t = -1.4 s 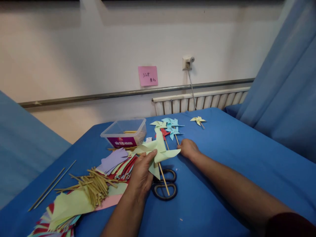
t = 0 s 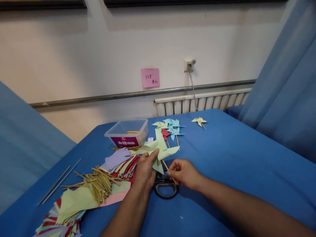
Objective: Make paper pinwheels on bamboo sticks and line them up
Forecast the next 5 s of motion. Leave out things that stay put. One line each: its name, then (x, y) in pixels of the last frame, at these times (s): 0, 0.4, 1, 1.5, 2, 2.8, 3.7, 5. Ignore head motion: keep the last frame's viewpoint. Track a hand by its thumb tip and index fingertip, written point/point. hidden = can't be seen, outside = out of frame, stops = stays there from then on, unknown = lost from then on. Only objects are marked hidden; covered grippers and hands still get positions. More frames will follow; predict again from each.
light green paper pinwheel: (160, 151) (184, 125) (186, 123) stops
left hand: (161, 149)/(158, 149) (159, 149)/(159, 146) (167, 154)/(166, 153) (169, 156)/(168, 155) (172, 158)/(171, 157) (174, 160)/(173, 158) (176, 161)/(174, 160) (178, 162)/(176, 161)
right hand: (164, 173)/(170, 172) (187, 138)/(188, 143) (191, 130)/(191, 132) (190, 129)/(191, 131) (187, 129)/(188, 131) (188, 129)/(188, 129) (186, 128)/(187, 129) (189, 133)/(189, 134)

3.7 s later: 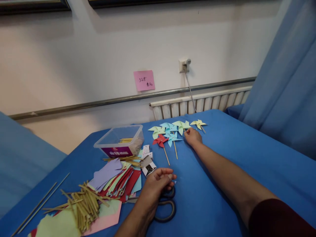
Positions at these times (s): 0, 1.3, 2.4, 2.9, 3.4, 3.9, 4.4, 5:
left hand: (174, 175)/(172, 172) (176, 176)/(174, 174) (177, 177)/(174, 175) (177, 177)/(174, 175) stops
right hand: (185, 133)/(187, 134) (189, 138)/(189, 139) (186, 137)/(188, 138) (185, 137)/(187, 137) (183, 137)/(186, 138) (197, 130)/(200, 129) (197, 131)/(200, 133) (197, 132)/(199, 133)

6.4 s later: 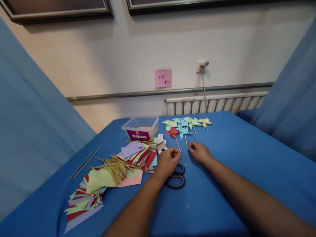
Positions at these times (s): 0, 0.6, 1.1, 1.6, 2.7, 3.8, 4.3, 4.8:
bamboo stick: hidden hidden hidden (182, 140) (187, 148) (179, 154) stops
purple paper square with diagonal cuts: (132, 148) (132, 148) (132, 148) (132, 148) (132, 148) hidden (144, 143) (144, 140)
left hand: (179, 154)/(180, 155) (153, 146)/(157, 142) (158, 142)/(160, 142) (178, 151)/(181, 150) (187, 161)/(187, 160) (141, 140)/(140, 142) (148, 141)/(147, 142) (141, 142)/(143, 139)
right hand: (190, 148)/(190, 149) (186, 155)/(185, 155) (186, 155)/(185, 155) (183, 146)/(180, 146) (184, 145)/(186, 151) (181, 157)/(181, 156) stops

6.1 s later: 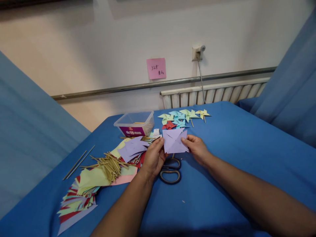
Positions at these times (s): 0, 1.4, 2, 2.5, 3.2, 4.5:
purple paper square with diagonal cuts: (175, 141) (169, 145) (167, 144) (170, 144) (171, 143) (177, 149)
left hand: (167, 139)/(168, 137) (171, 144)/(168, 138) (170, 143)/(168, 138) (175, 146)/(174, 141) (178, 149)/(176, 142) (179, 151)/(177, 148)
right hand: (181, 139)/(182, 143) (183, 143)/(182, 137) (174, 154)/(174, 154) (177, 148)/(179, 152) (177, 149)/(178, 152) (178, 149)/(180, 143)

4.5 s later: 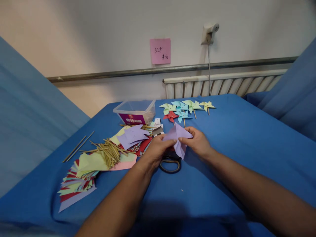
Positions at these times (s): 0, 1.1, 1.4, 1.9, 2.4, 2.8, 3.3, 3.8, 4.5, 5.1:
purple paper square with diagonal cuts: (178, 139) (173, 135) (169, 133) (172, 133) (173, 135) (172, 135) (173, 136) (179, 145) (182, 137) (179, 139)
left hand: (179, 142)/(177, 138) (172, 136)/(170, 137) (169, 133)/(168, 132) (175, 137)/(172, 138) (178, 140)/(174, 142) (178, 139)/(175, 142) (178, 140)/(177, 141) (177, 147)/(176, 145) (175, 136)/(175, 136) (179, 140)/(176, 136)
right hand: (179, 140)/(180, 133) (184, 139)/(184, 125) (180, 145)/(173, 137) (178, 141)/(178, 143) (178, 140)/(180, 144) (179, 140)/(180, 144) (178, 140)/(180, 145) (182, 133)/(181, 130) (180, 135)/(184, 131) (178, 136)/(182, 132)

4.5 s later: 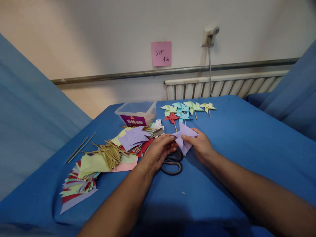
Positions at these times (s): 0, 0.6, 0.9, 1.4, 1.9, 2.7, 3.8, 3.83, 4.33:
purple paper square with diagonal cuts: (184, 138) (180, 140) (179, 140) (178, 140) (175, 138) (172, 143) (169, 147) (169, 145) (138, 139)
stack of purple paper squares: (134, 138) (134, 138) (134, 138) (134, 138) (134, 138) (139, 135) (132, 129) (131, 128) (128, 126)
left hand: (176, 137)/(176, 138) (180, 141)/(177, 137) (179, 141)/(176, 138) (177, 141)/(173, 137) (173, 135)/(171, 134) (139, 142)/(136, 140) (126, 138)/(129, 134) (126, 138)/(128, 134) (121, 136)/(124, 129)
right hand: (182, 136)/(185, 132) (179, 137)/(184, 134) (179, 137)/(183, 134) (179, 139)/(181, 136) (179, 138)/(180, 134) (178, 139)/(180, 139) (174, 143)/(176, 141) (173, 142)/(175, 139) (146, 139)/(144, 135)

